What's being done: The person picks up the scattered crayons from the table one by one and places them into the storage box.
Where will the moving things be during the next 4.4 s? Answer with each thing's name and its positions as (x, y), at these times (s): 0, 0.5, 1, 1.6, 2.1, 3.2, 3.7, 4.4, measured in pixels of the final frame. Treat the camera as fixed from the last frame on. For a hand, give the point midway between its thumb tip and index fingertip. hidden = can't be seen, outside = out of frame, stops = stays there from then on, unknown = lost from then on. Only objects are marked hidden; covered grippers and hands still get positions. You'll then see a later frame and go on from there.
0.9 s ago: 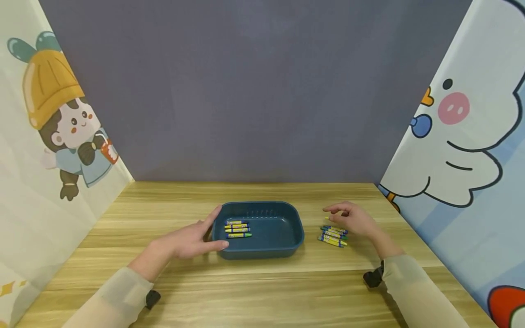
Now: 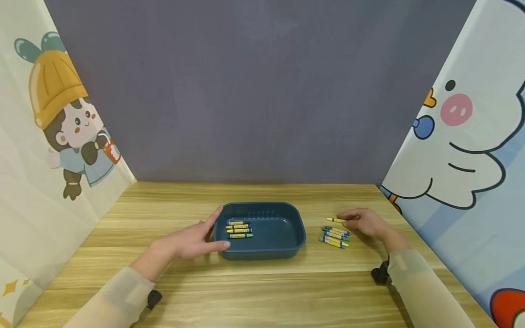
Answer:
yellow crayon: (337, 220) (338, 218) (317, 210) (284, 217) (257, 226) (241, 240) stops
right hand: (343, 222) (343, 221) (324, 213) (292, 220) (263, 228) (248, 242) stops

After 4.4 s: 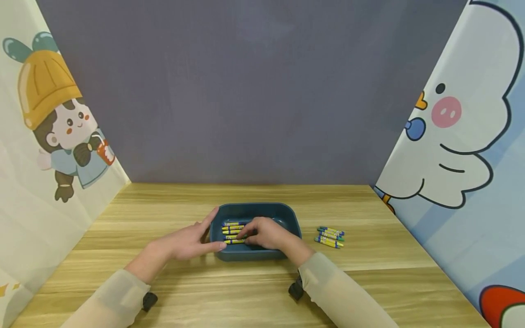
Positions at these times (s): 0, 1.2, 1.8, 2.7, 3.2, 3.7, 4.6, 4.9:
blue crayon: (331, 231) (331, 231) (331, 231) (334, 227) (338, 226) (329, 214) (276, 212) (256, 221)
right hand: (242, 243) (288, 213) (333, 221) (341, 227) (345, 229) (335, 216) (284, 215) (263, 224)

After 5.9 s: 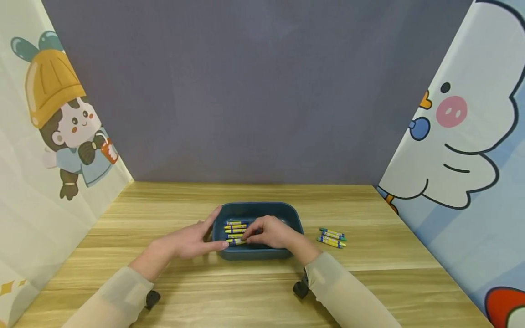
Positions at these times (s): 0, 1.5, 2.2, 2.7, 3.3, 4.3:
dark green crayon: (331, 232) (331, 232) (331, 232) (331, 232) (335, 230) (328, 216)
right hand: (246, 243) (246, 239) (310, 218) (333, 230) (339, 229) (334, 218)

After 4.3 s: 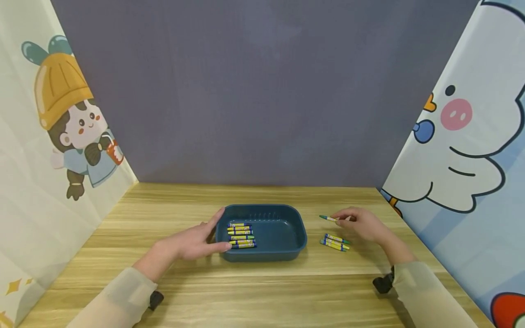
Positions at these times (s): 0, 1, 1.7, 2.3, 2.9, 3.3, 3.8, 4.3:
dark green crayon: (331, 219) (275, 213) (256, 223) (242, 226) stops
right hand: (337, 220) (281, 215) (261, 224) (248, 227) stops

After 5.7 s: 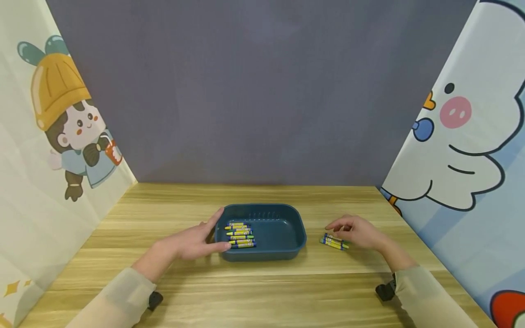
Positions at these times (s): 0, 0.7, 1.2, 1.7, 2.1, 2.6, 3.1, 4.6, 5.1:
green crayon: (336, 238) (339, 235) (339, 233) (323, 217) (292, 209) (256, 216) (241, 226) (242, 237) (242, 237)
right hand: (333, 233) (347, 237) (345, 236) (329, 220) (298, 212) (260, 219) (244, 229) (249, 236) (248, 236)

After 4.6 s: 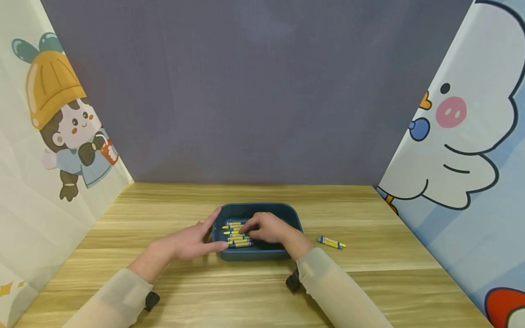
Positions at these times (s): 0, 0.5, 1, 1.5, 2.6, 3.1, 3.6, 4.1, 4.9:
lime-yellow crayon: (334, 241) (334, 241) (334, 241) (334, 241) (333, 242) (338, 238) (340, 234) (325, 215) (256, 214)
right hand: (246, 236) (245, 235) (253, 220) (303, 221) (337, 240) (344, 238) (347, 238) (332, 218) (263, 216)

